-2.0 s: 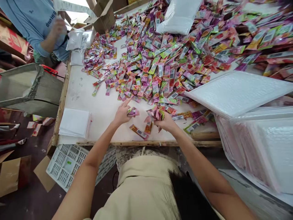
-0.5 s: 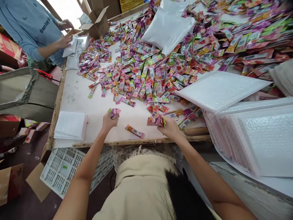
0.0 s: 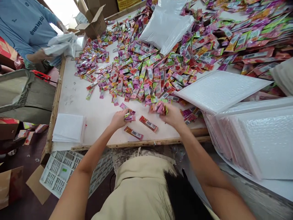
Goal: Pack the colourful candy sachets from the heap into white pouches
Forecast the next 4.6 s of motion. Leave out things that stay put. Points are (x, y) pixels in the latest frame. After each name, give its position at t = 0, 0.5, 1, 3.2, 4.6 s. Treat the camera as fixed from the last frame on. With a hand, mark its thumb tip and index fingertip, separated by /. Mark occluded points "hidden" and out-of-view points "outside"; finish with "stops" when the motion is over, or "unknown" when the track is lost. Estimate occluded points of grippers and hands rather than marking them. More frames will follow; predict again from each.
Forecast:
bunch of colourful candy sachets: (159, 109) (174, 103) (144, 123) (137, 121) (123, 120)
small bunch of candy sachets: (130, 116) (122, 107) hidden hidden hidden
white padded pouch: (69, 128) (69, 128) (69, 128) (106, 121) (98, 116)
left hand: (127, 119)/(129, 109) (130, 113)/(128, 111) (150, 130)/(146, 119) (122, 125)/(122, 119) (116, 116)/(117, 107)
right hand: (160, 115)/(159, 112) (162, 109)/(165, 106) (145, 140)/(138, 123) (136, 132)/(135, 123) (126, 120)/(125, 115)

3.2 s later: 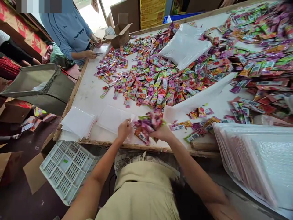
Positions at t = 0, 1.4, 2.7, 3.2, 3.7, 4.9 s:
bunch of colourful candy sachets: (149, 123) (133, 121) (144, 132) (138, 132) (139, 131) hidden
white padded pouch: (114, 120) (110, 113) (129, 97) (126, 113) (129, 115) (124, 131)
left hand: (131, 125)/(131, 120) (129, 115)/(130, 107) (140, 134)/(137, 121) (135, 125)/(134, 123) (134, 125)/(139, 126) (142, 148)/(141, 151)
right hand: (146, 133)/(146, 125) (136, 121)/(136, 117) (139, 130)/(138, 125) (134, 137)/(134, 124) (134, 138)/(140, 123) unknown

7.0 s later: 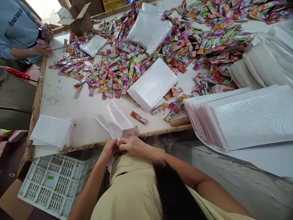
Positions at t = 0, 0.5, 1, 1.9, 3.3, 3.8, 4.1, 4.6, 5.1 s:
white padded pouch: (115, 122) (137, 128) (140, 123) (134, 124) (117, 125) (117, 125) (109, 115) (49, 80) (52, 75)
left hand: (119, 138)/(119, 145) (117, 144)/(120, 146) (153, 136)/(160, 128) (142, 138)/(143, 139) (107, 138)/(108, 142) (111, 131)/(112, 132) (104, 126)/(105, 123) (74, 91)/(76, 92) (138, 88)/(136, 82)
right hand: (122, 147)/(119, 150) (176, 144)/(171, 146) unknown

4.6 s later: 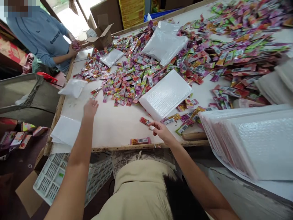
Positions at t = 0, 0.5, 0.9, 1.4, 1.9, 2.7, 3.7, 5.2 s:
white bubble mailer: (165, 95) (168, 93) (124, 73) (103, 110) stops
red candy sachet: (146, 122) (146, 122) (146, 122) (151, 123) (138, 106) hidden hidden hidden
bunch of mostly red candy sachets: hidden hidden hidden hidden (171, 104) (154, 118) (182, 89) (196, 87)
bunch of mixed candy sachets: hidden hidden hidden hidden hidden hidden (144, 93) (144, 106)
left hand: (92, 97)/(93, 97) (150, 97)/(148, 91) (118, 112)/(117, 104) (142, 123)/(146, 119) (145, 106)/(140, 104) (141, 140)/(141, 139) (148, 97)/(145, 93) (152, 107)/(147, 108)
right hand: (150, 127)/(149, 126) (170, 107)/(175, 104) (164, 108)/(161, 106) (170, 104)/(163, 99) (168, 103)/(171, 100) (158, 123)/(157, 120) (174, 94)/(177, 90) (187, 93)/(191, 89)

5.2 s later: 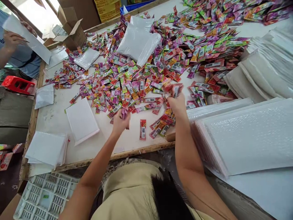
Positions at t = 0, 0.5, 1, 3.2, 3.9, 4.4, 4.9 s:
bunch of mostly red candy sachets: (173, 89) (161, 103) (163, 93) (152, 108) (132, 128) (156, 104) (160, 104)
bunch of mixed candy sachets: (124, 114) (135, 129) (115, 110) (101, 121) (119, 136) (105, 99) (94, 106)
left hand: (132, 114)/(128, 116) (132, 134)/(131, 134) (116, 114)/(115, 111) (104, 119)/(104, 118) (124, 133)/(123, 132) (105, 92)/(104, 93) (96, 105)/(95, 106)
right hand: (165, 96)/(168, 91) (160, 109)/(164, 105) (159, 101)/(160, 97) (151, 114)/(155, 109) (130, 135)/(130, 129) (147, 110)/(150, 107) (155, 110)/(158, 106)

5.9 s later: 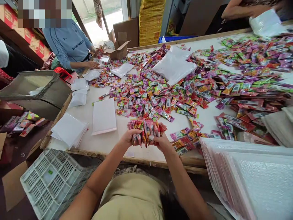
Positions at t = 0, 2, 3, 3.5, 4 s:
white bubble mailer: (104, 116) (104, 116) (130, 119) (130, 122) (129, 118)
bunch of mostly red candy sachets: (147, 130) (156, 136) (178, 139) (149, 143) (152, 137)
left hand: (142, 131)/(144, 131) (148, 134)/(147, 126) (141, 133)/(142, 131) (143, 131)/(144, 132) (144, 133)/(148, 130)
right hand: (150, 136)/(152, 129) (149, 144)/(151, 141) (165, 146)/(170, 138) (156, 146)/(154, 137) (154, 140)/(156, 134)

